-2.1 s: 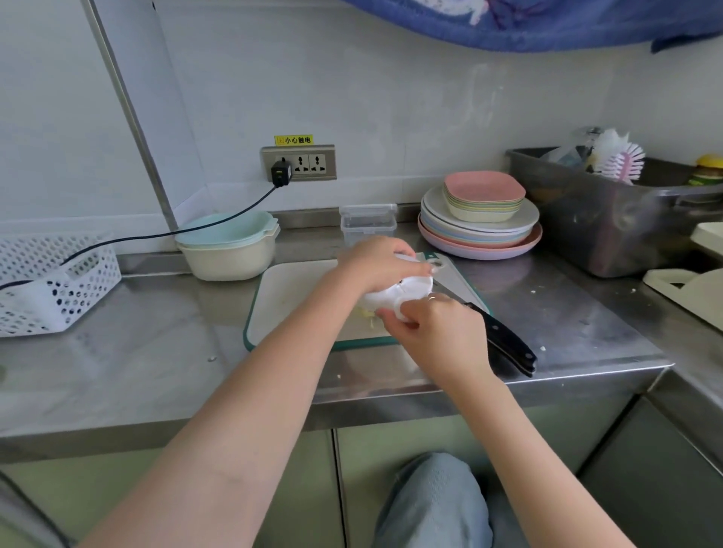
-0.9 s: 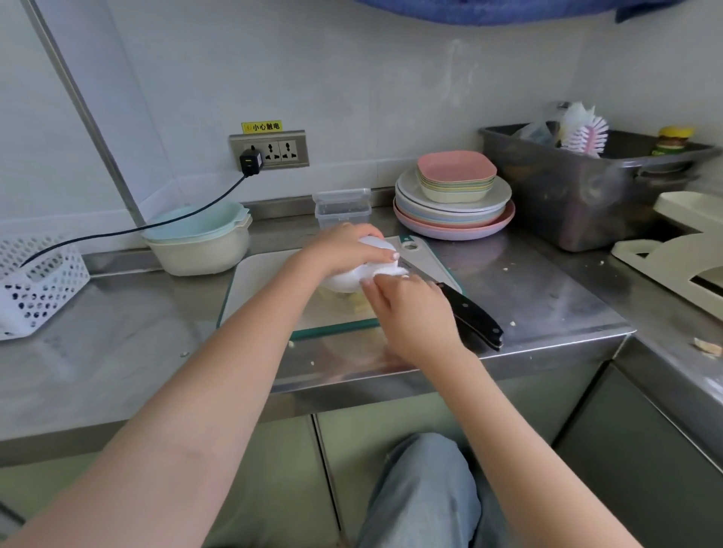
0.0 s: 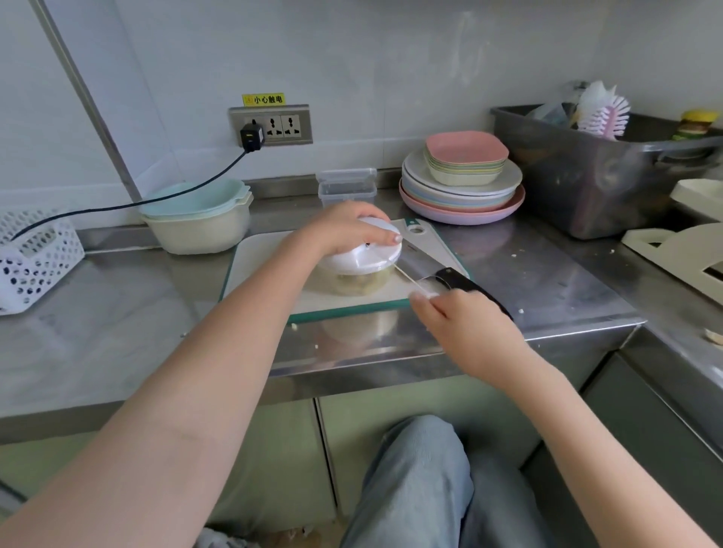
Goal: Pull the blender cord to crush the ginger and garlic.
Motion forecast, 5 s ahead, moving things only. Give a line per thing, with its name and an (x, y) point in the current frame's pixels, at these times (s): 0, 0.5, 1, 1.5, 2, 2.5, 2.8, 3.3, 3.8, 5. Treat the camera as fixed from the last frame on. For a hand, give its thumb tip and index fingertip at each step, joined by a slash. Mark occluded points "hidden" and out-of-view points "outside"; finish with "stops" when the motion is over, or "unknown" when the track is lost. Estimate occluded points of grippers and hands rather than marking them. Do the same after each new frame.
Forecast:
white-lidded manual food chopper: (361, 258) (357, 257) (357, 257) (355, 256) (358, 259) (350, 259) (348, 256) stops
white pull-cord handle: (429, 288) (431, 284) (432, 287) hidden hidden hidden hidden hidden (425, 298) (412, 293)
left hand: (399, 237)/(391, 223) (397, 241)/(391, 224) (397, 238)/(391, 221) (398, 238)/(392, 222) (399, 243)/(394, 225) (396, 240)/(393, 223) (386, 235)/(383, 218) stops
right hand: (416, 296)/(439, 333) (417, 285)/(441, 325) (429, 283)/(428, 304) (440, 288)/(444, 305) (416, 259)/(403, 266) (360, 241)/(383, 279) (434, 283)/(458, 323) (438, 279)/(453, 310) (421, 256)/(434, 301) (400, 251)/(414, 294)

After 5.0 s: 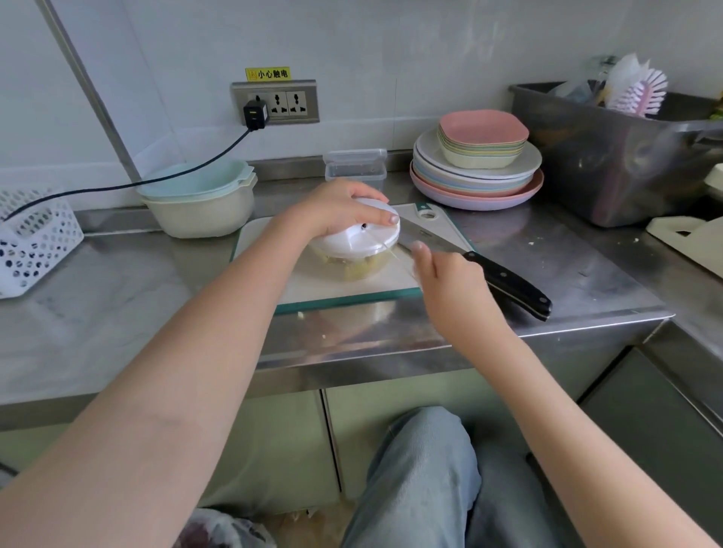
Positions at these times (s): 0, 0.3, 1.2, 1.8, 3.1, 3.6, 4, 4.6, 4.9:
white pull-cord handle: (427, 283) (424, 281) (460, 305) hidden (407, 231) (435, 279) (408, 257) (408, 266) (427, 293)
right hand: (415, 238)/(428, 284) (428, 239)/(438, 281) (459, 258)/(480, 309) (401, 239)/(440, 276) (393, 215)/(412, 218) (427, 288)/(433, 300) (402, 257)/(414, 274) (399, 267)/(409, 284) (418, 291)/(425, 309)

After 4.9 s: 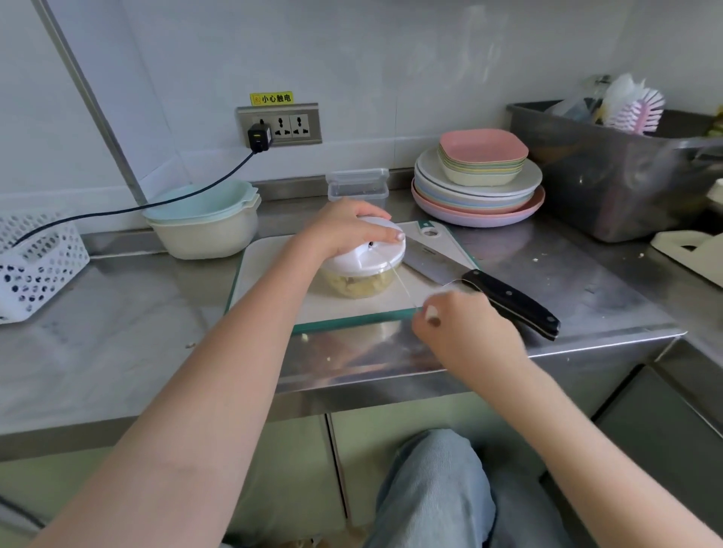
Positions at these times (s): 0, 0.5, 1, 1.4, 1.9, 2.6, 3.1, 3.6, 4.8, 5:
white pull-cord handle: (433, 313) (441, 313) (447, 378) (437, 377) (447, 350) (511, 334) (536, 305) (517, 265) (518, 240) (483, 251)
left hand: (403, 233)/(394, 216) (405, 233)/(395, 218) (406, 235)/(398, 219) (406, 237)/(398, 220) (404, 240)/(400, 222) (407, 243)/(404, 224) (413, 243)/(408, 226) (413, 244)/(408, 225) (422, 240)/(411, 227) (423, 242)/(412, 227)
right hand: (423, 311)/(431, 329) (422, 310)/(444, 334) (430, 369)/(451, 395) (422, 361)/(442, 381) (432, 334)/(445, 350) (493, 322)/(509, 339) (520, 290)/(532, 303) (507, 254)/(514, 267) (505, 243)/(507, 254) (463, 255)/(471, 266)

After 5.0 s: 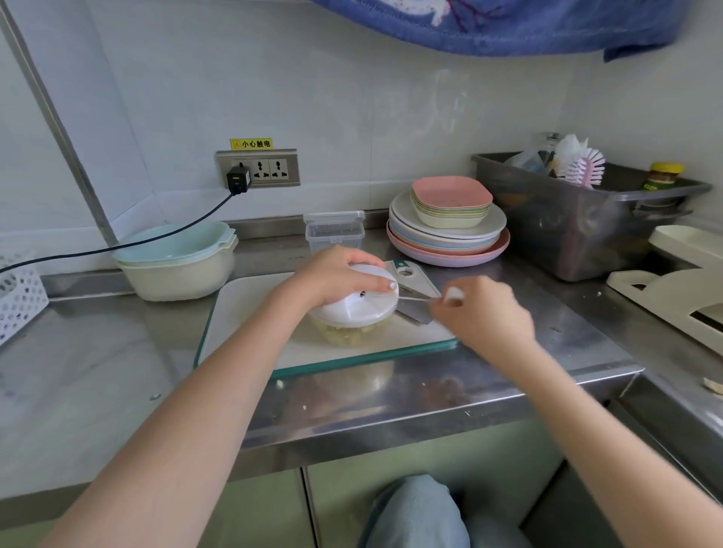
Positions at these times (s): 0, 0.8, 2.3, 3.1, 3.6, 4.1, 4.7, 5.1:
white pull-cord handle: (454, 294) (450, 305) (522, 275) (485, 278) (468, 284) (429, 297) (493, 278) (522, 288)
right hand: (436, 297)/(444, 308) (429, 312)/(438, 321) (515, 278)/(515, 286) (487, 281)/(492, 285) (460, 288)/(467, 298) (423, 303)/(438, 316) (489, 281)/(498, 283) (515, 293)/(523, 299)

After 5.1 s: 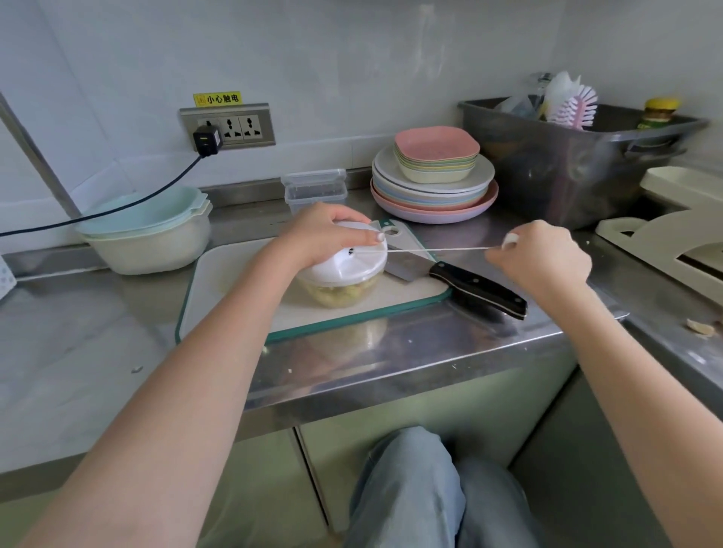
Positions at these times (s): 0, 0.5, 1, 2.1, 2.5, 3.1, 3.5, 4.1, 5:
white pull-cord handle: (509, 240) (506, 226) (436, 228) (418, 243) (437, 240) (467, 231) (476, 232) (492, 235) (417, 252)
left hand: (382, 235)/(373, 222) (390, 234)/(375, 224) stops
right hand: (502, 246)/(510, 251) (471, 225)/(497, 239) (409, 228)/(431, 245) (389, 245)/(412, 258) (404, 240)/(428, 256) (438, 229)/(461, 244) (440, 234)/(463, 252) (460, 233)/(484, 249) (386, 255)/(409, 267)

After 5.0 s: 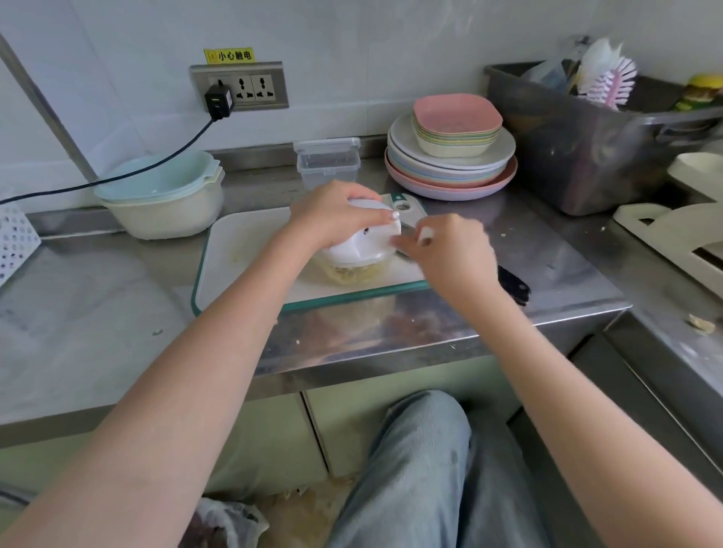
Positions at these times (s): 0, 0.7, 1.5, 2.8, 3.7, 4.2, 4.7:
white pull-cord handle: (426, 234) (509, 205) (539, 224) (542, 225) (535, 231) (405, 265) (408, 268)
right hand: (395, 235)/(417, 248) (470, 200)/(488, 218) (504, 225)/(527, 236) (499, 225)/(524, 237) (494, 236)/(516, 252) (379, 243)/(392, 261) (389, 250)/(395, 273)

